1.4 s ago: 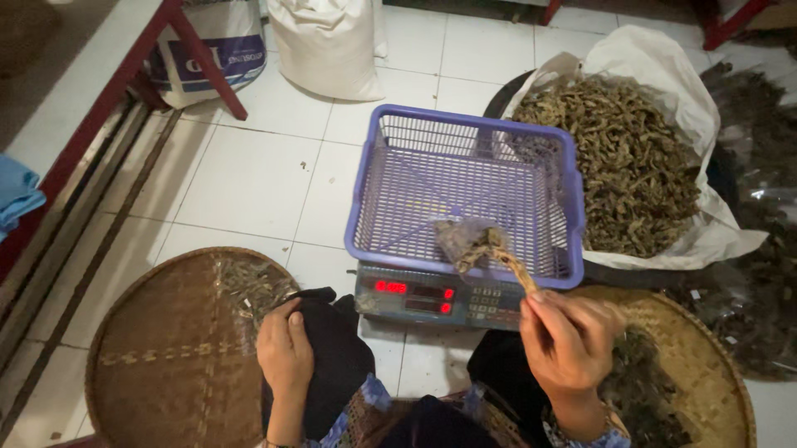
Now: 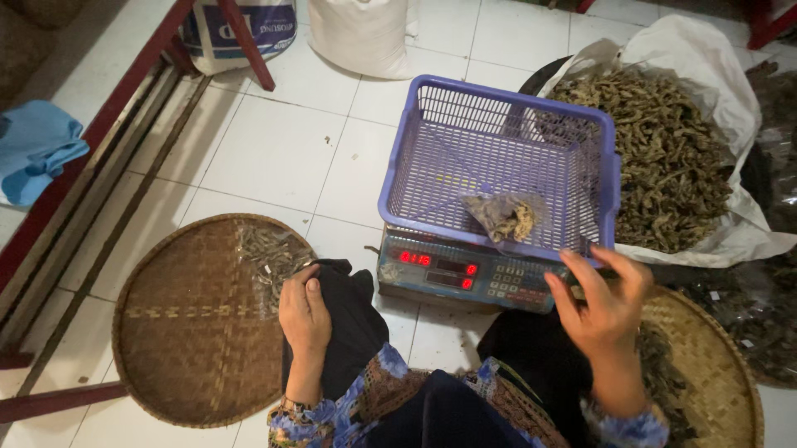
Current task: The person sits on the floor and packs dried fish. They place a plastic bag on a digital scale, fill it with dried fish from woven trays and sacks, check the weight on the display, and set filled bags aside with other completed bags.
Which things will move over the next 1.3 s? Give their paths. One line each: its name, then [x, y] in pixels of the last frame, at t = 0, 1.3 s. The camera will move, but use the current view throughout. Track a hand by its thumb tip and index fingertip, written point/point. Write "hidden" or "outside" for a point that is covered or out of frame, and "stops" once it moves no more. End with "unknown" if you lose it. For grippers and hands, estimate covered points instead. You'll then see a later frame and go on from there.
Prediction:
right hand: [549, 276]/[566, 256] [533, 245]/[535, 235]

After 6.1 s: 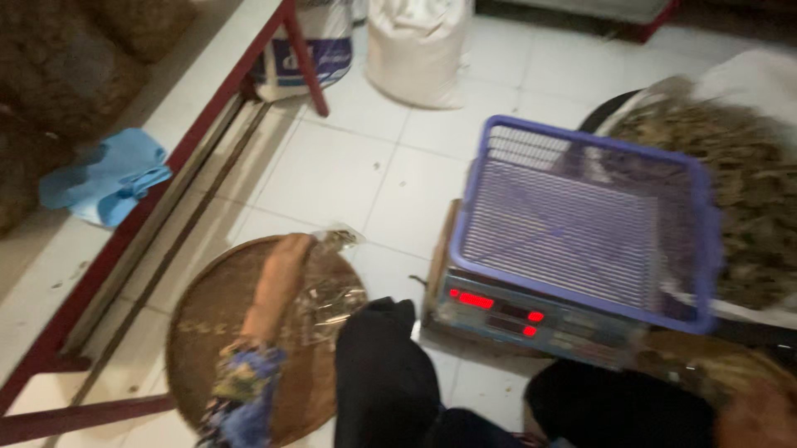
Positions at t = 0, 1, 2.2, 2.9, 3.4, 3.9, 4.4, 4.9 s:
clear plastic bag of dried fish: [330, 243] [656, 264] [588, 275] stops
thin curved dried fish piece: hidden hidden hidden hidden hidden hidden [604, 287] [711, 384]
left hand: [309, 254]/[315, 239] [647, 219]/[682, 214] [537, 289]/[573, 280] [360, 263]/[336, 254] [354, 263]/[330, 255] [362, 261]/[340, 252] stops

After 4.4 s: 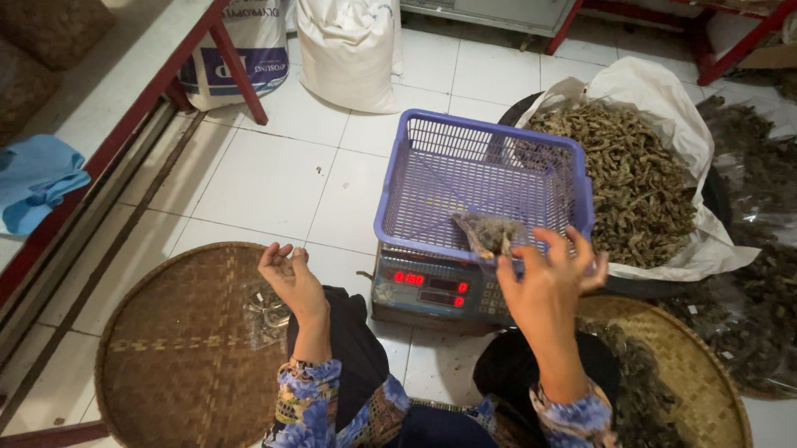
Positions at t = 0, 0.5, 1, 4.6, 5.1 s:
thin curved dried fish piece: [504, 248] [581, 311] [574, 308] hidden hidden
left hand: [298, 252]/[276, 245] [298, 252]/[277, 245] [298, 263]/[285, 256] [296, 320]/[294, 303] [295, 285]/[289, 279]
right hand: [501, 262]/[515, 259] [591, 352]/[605, 342] [603, 350]/[609, 335] unknown

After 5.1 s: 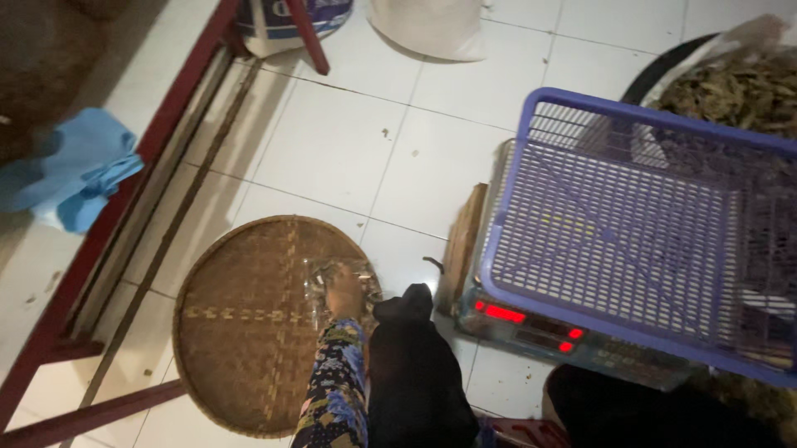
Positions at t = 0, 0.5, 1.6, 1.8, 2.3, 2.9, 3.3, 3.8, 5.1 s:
clear plastic bag of dried fish: [336, 284] [339, 282] [738, 261] [684, 277] [646, 301] [642, 295] stops
left hand: [359, 276]/[352, 267] [329, 270]/[332, 258] [713, 260]/[767, 263] [646, 271]/[689, 269] [592, 309]/[656, 316] [402, 313]/[377, 300] [397, 320]/[374, 309] [377, 315]/[347, 302] [354, 278]/[325, 278]

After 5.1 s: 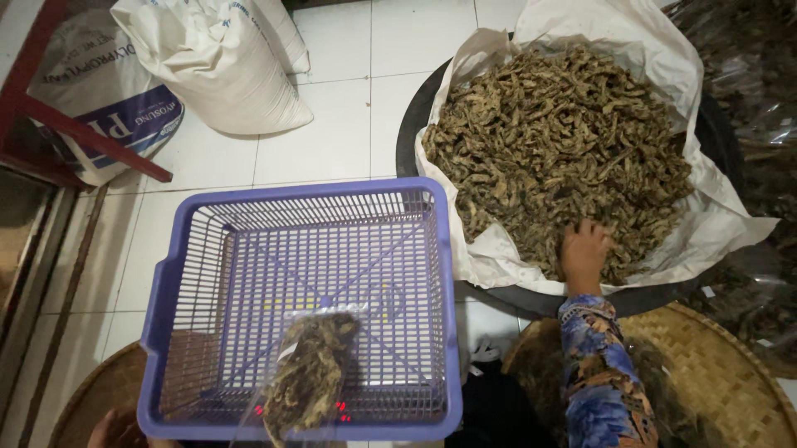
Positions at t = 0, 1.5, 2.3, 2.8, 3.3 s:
left hand: [148, 410]/[109, 425] outside/[104, 443] outside stops
right hand: [570, 231]/[572, 221] [309, 428]/[302, 444] outside outside [317, 415]/[322, 414]

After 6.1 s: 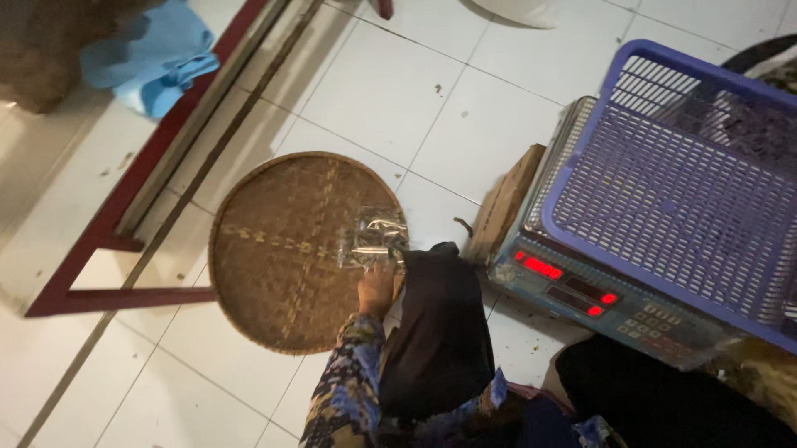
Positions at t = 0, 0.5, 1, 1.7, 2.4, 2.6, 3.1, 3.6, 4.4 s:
clear plastic bag of dried fish: [374, 239] [373, 239] [349, 200] [787, 212] [690, 262] stops
left hand: [389, 273]/[395, 251] [378, 256]/[382, 251] [346, 209]/[351, 199] outside [661, 308]/[664, 264] [445, 240]/[446, 215] [422, 261]/[419, 241] [423, 251]/[416, 236] [419, 240]/[415, 235]

